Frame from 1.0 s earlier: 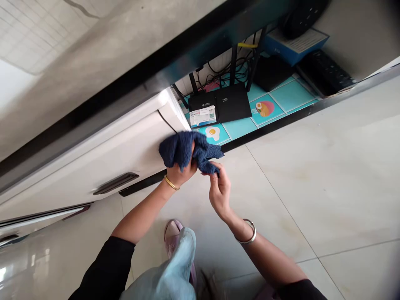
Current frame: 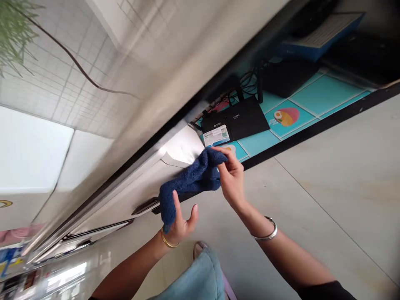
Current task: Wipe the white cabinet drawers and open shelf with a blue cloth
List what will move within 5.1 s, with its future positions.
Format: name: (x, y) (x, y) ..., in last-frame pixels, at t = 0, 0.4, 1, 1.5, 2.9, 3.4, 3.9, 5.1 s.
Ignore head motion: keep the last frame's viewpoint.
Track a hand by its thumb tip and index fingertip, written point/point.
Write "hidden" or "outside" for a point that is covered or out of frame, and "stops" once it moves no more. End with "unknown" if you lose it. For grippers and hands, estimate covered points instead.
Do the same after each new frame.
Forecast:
dark blue cloth: (191, 178) (177, 180) (196, 181) (198, 178) (200, 161) (195, 160) (207, 173) (200, 161)
left hand: (194, 205)/(174, 193) (201, 196)/(174, 181) (211, 214)/(202, 189) (208, 210)/(197, 184) (219, 199)/(205, 168) (215, 201)/(197, 169) (221, 204)/(216, 175) (218, 206)/(200, 174)
right hand: (217, 158)/(211, 148) (189, 149)/(183, 140) (200, 174)/(189, 157) (207, 174)/(206, 173) (192, 144)/(192, 148) (193, 144)/(190, 146) (206, 170)/(206, 169) (198, 155)/(198, 159)

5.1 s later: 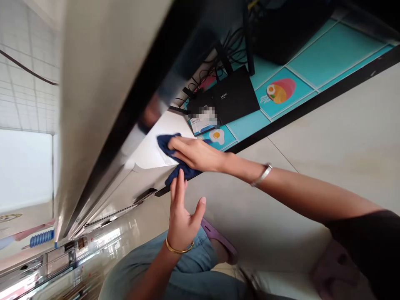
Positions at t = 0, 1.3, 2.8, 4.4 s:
dark blue cloth: (178, 160) (190, 157) (186, 154) (219, 182)
left hand: (201, 198)/(181, 172) (206, 202)/(197, 181) (202, 206)/(188, 179) (211, 204)/(204, 219)
right hand: (175, 155)/(177, 157) (190, 171)/(193, 174) (179, 161)/(182, 162) (213, 157)/(224, 156)

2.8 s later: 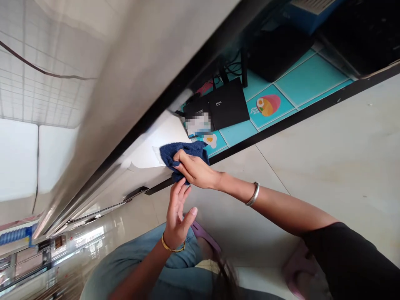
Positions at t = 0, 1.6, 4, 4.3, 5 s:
dark blue cloth: (181, 157) (210, 185) (193, 174) (191, 175) (191, 177)
left hand: (193, 206)/(181, 180) (202, 204)/(194, 219) (196, 196)/(200, 179) (196, 199)/(200, 182) (192, 204)/(197, 189)
right hand: (174, 163)/(177, 164) (206, 161)/(216, 161) (172, 149)/(181, 151) (172, 154)/(183, 154) (171, 161)/(181, 158)

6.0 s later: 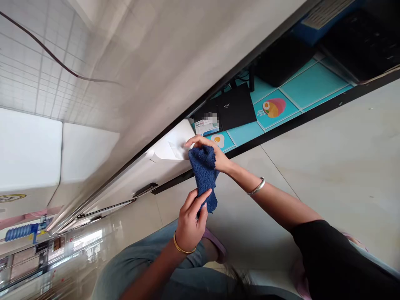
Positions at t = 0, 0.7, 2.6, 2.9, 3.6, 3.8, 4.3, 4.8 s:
dark blue cloth: (204, 172) (199, 172) (186, 166) (192, 170) (196, 171) (200, 172) (196, 168) (199, 169)
left hand: (202, 203)/(212, 189) (200, 201)/(209, 189) (188, 187)/(190, 173) (194, 194)/(201, 180) (196, 196)/(205, 182) (199, 199)/(210, 186) (199, 199)/(208, 187) (204, 197)/(212, 182)
right hand: (191, 155)/(186, 149) (185, 156)/(191, 155) (174, 142)/(171, 142) unknown

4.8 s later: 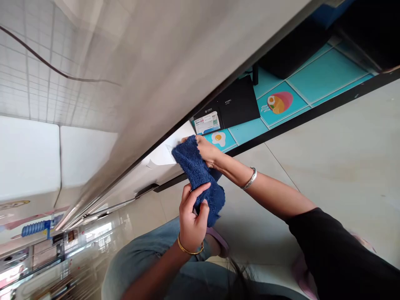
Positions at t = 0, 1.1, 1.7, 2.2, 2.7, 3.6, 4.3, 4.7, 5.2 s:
dark blue cloth: (198, 173) (200, 172) (197, 173) (201, 176) (198, 173) (202, 182) (202, 179) (200, 175) (204, 177)
left hand: (203, 201)/(212, 187) (205, 199)/(213, 182) (202, 202)/(209, 184) (204, 206)/(213, 189) (202, 208)/(212, 191) (202, 210)/(212, 192) (203, 213)/(212, 195) (205, 210)/(213, 192) (206, 208)/(215, 191)
right hand: (180, 153)/(192, 153) (177, 149)/(186, 150) (178, 152)/(186, 152) (181, 157)/(190, 155) (182, 162)/(193, 157) (180, 163)/(190, 160) (182, 160)/(190, 157) stops

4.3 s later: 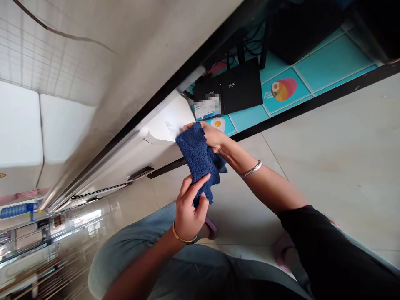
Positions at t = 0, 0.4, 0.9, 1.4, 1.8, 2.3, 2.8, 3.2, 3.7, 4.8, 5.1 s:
dark blue cloth: (201, 158) (199, 155) (202, 157) (200, 154) (201, 155) (201, 153) (199, 152) (200, 153) (196, 152) (227, 154) (214, 162)
left hand: (200, 192)/(210, 174) (202, 189)/(211, 172) (202, 188)/(213, 171) (203, 186)/(213, 169) (204, 185)/(213, 167) (204, 184)/(213, 166) (203, 184)/(213, 166) (204, 185)/(214, 165) (204, 187)/(211, 169) (209, 170)/(212, 170) (203, 176)/(213, 162)
right hand: (181, 139)/(189, 136) (182, 138)/(191, 135) (183, 139)/(193, 135) (181, 138)/(190, 135) (178, 135)/(188, 132) (179, 137)/(188, 133) (181, 136)/(189, 133) (180, 136)/(187, 135) (179, 134)/(188, 136) (248, 123)/(230, 126) (229, 134)/(216, 140)

